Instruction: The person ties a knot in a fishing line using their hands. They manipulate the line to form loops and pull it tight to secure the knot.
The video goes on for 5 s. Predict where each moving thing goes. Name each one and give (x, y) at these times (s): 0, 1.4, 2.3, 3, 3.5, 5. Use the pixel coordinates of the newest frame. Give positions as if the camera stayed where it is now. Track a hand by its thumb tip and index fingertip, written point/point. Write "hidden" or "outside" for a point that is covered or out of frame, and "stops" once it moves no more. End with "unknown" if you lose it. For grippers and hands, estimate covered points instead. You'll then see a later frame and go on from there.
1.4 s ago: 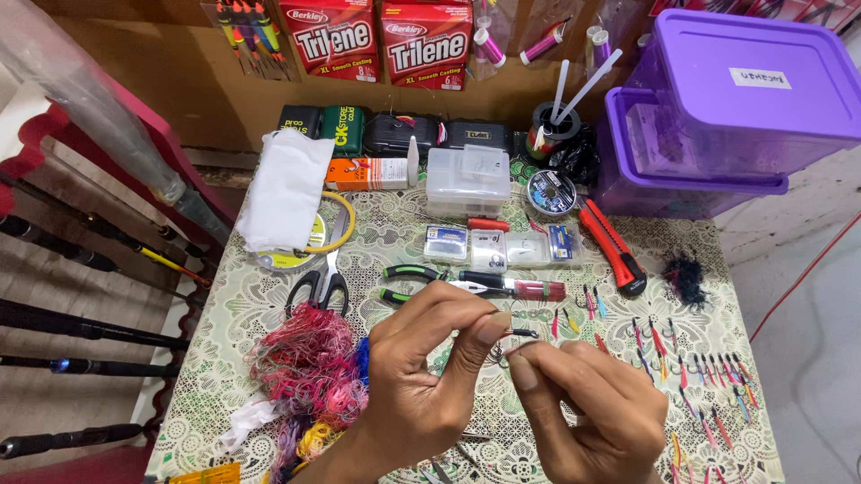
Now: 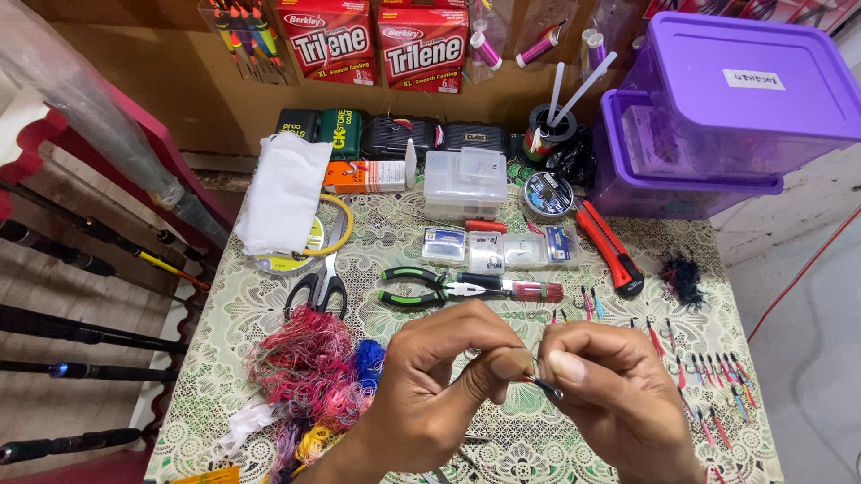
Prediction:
small black fishing hook lure with line: (542, 386) (535, 354) (531, 365) (507, 326) (527, 341) (516, 344)
left hand: (520, 359)/(527, 372) (516, 345)/(518, 345) (506, 338)/(518, 363) (475, 318)/(486, 320) (500, 329)/(507, 335) (481, 332)/(497, 336)
right hand: (560, 362)/(555, 387) (554, 366)/(546, 375) (543, 359)/(526, 362) (508, 357)/(512, 330) (555, 363)/(545, 358) (515, 368)/(514, 343)

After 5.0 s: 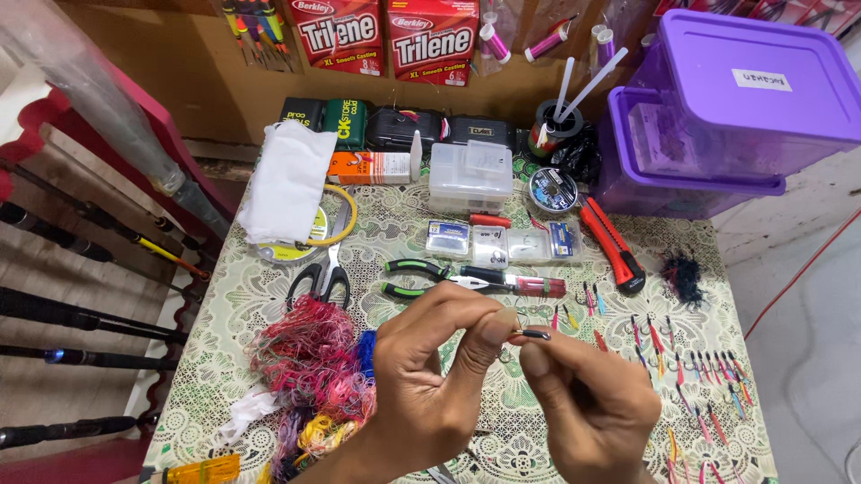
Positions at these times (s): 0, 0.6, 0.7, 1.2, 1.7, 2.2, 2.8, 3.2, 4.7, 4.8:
small black fishing hook lure with line: (530, 333) (525, 323) (524, 322) (532, 325) (539, 328) (549, 349) (555, 367) (556, 372) (544, 343) (549, 348)
left hand: (499, 319)/(513, 325) (496, 315)/(505, 313) (497, 315)/(507, 313) (505, 324)/(519, 323) (513, 324)/(525, 331) (537, 336)/(542, 340) (533, 346)/(544, 352) (538, 348)/(541, 357) (519, 332)/(526, 331) (527, 338)/(532, 338)
right hand: (526, 358)/(525, 334) (528, 356)/(528, 337) (529, 359)/(528, 338) (541, 356)/(536, 345) (546, 357)/(542, 345) (581, 351)/(556, 352) (581, 351)/(565, 358) (576, 346)/(560, 352) (562, 365)/(558, 362) (571, 365)/(570, 362)

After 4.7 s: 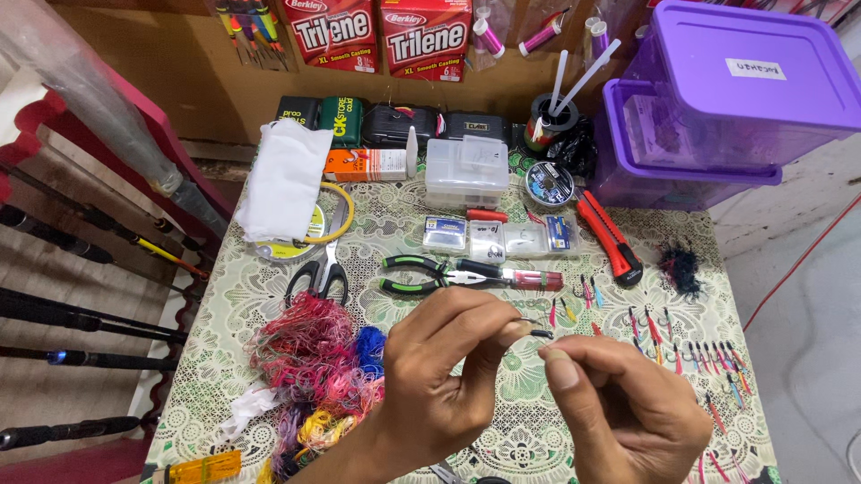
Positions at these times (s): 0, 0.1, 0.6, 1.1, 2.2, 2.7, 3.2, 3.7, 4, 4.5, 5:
small black fishing hook lure with line: (537, 332) (541, 337) (553, 353) (558, 363) (524, 320) (528, 325) (553, 353) (556, 357) (549, 356) (534, 355) (566, 419)
left hand: (510, 321)/(518, 320) (519, 327)/(524, 327) (527, 336)/(539, 342) (533, 344)/(545, 350) (494, 304)/(508, 306) (506, 314)/(514, 315) (540, 343)/(538, 345) (538, 347)/(542, 348) (531, 345)/(534, 346) (509, 351)/(513, 348) (542, 416)/(541, 407)
right hand: (555, 354)/(552, 352) (564, 354)/(564, 351) (578, 345)/(562, 342) (575, 338)/(555, 339) (530, 337)/(517, 332) (545, 355)/(543, 360) (568, 336)/(562, 339) (564, 330)/(556, 340) (553, 338)/(540, 342) (532, 392)/(532, 395) (591, 415)/(603, 402)

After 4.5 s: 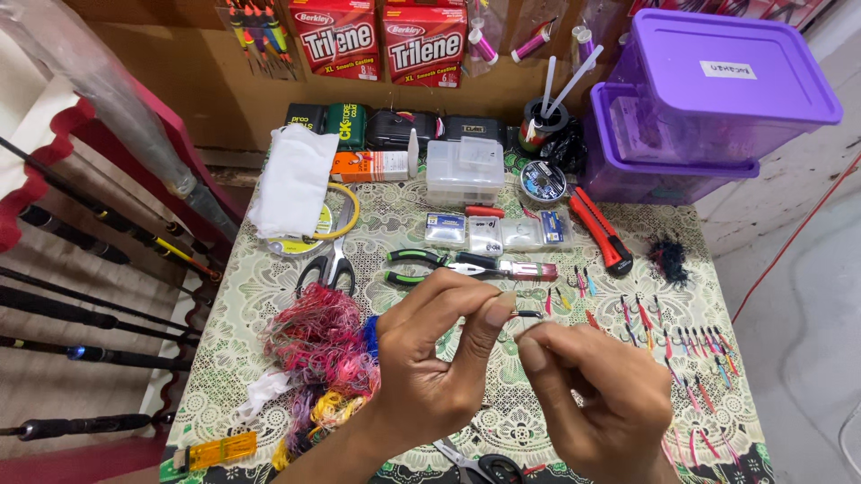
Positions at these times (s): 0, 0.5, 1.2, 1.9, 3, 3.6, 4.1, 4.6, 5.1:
small black fishing hook lure with line: (525, 313) (551, 359) (569, 349) (531, 302) (552, 330) (524, 308) (538, 316) (555, 339) (538, 322)
left hand: (502, 304)/(506, 305) (530, 351)/(530, 349) (548, 339)/(551, 336) (508, 289)/(511, 288) (534, 316)/(536, 316) (498, 295)/(504, 294) (514, 305)/(518, 307) (534, 324)/(539, 326) (513, 308)/(520, 308)
right hand: (524, 347)/(524, 352) (573, 358)/(584, 348) (570, 326)/(571, 323) (524, 322)/(534, 328) (563, 307)/(563, 306) (519, 326)/(532, 316) (551, 333)/(565, 342) (564, 318)/(573, 319) (539, 320)/(535, 320)

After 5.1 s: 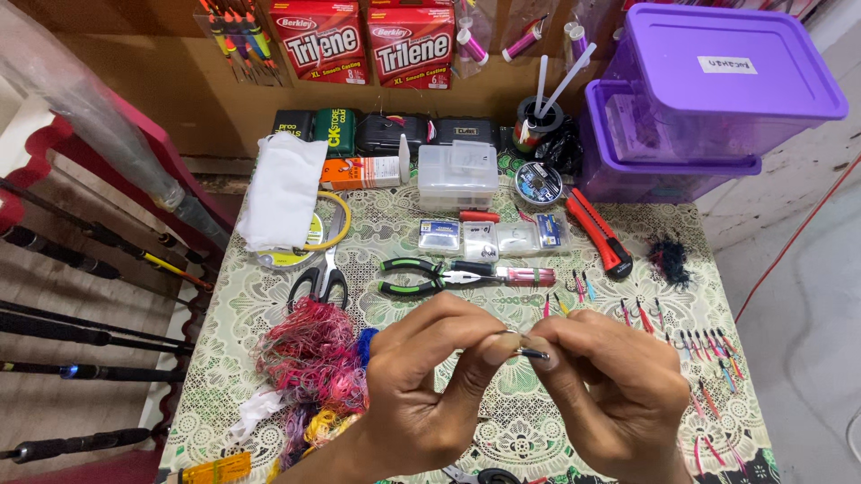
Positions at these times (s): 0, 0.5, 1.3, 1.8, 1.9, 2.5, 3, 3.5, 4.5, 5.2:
small black fishing hook lure with line: (530, 352) (514, 332) (545, 365) (542, 368) (538, 364) (517, 337) (542, 360) (536, 363) (525, 340) (534, 360)
left hand: (501, 342)/(510, 338) (488, 323)/(492, 325) (525, 359)/(528, 355) (520, 358)/(525, 353) (515, 354)/(517, 355) (490, 328)/(497, 325) (523, 352)/(522, 349) (517, 351)/(519, 352) (505, 332)/(504, 334) (513, 349)/(512, 347)
right hand: (531, 348)/(528, 346) (517, 357)/(522, 360) (561, 353)/(570, 352) (550, 342)/(552, 339) (543, 342)/(543, 343) (522, 361)/(527, 365) (560, 349)/(575, 356) (551, 338)/(552, 339) (543, 359)/(548, 367) (553, 337)/(554, 342)

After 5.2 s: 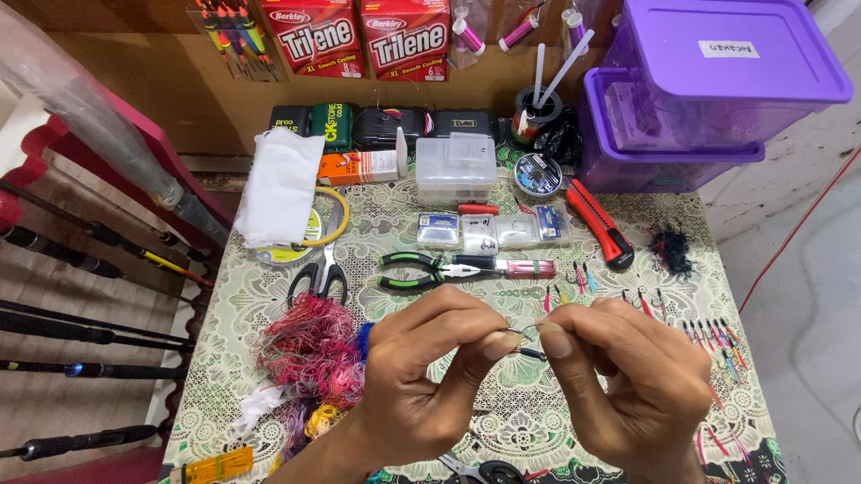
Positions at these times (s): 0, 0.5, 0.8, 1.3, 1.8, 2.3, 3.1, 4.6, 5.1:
small black fishing hook lure with line: (529, 351) (510, 328) (505, 320) (519, 334) (525, 354) (502, 315) (512, 286) (517, 326) (498, 335)
left hand: (506, 340)/(506, 338) (481, 317)/(488, 320) (477, 315)/(481, 312) (495, 328)/(497, 329) (509, 340)/(507, 338) (469, 299)/(492, 317) (492, 279)/(513, 310) (504, 343)/(513, 324) (481, 346)/(491, 331)
right hand: (548, 328)/(550, 333) (519, 344)/(523, 328) (516, 345)/(517, 342) (541, 345)/(544, 354) (549, 335)/(556, 339) (530, 337)/(518, 316) (545, 287)/(541, 273) (527, 337)/(509, 331) (510, 363)/(504, 362)

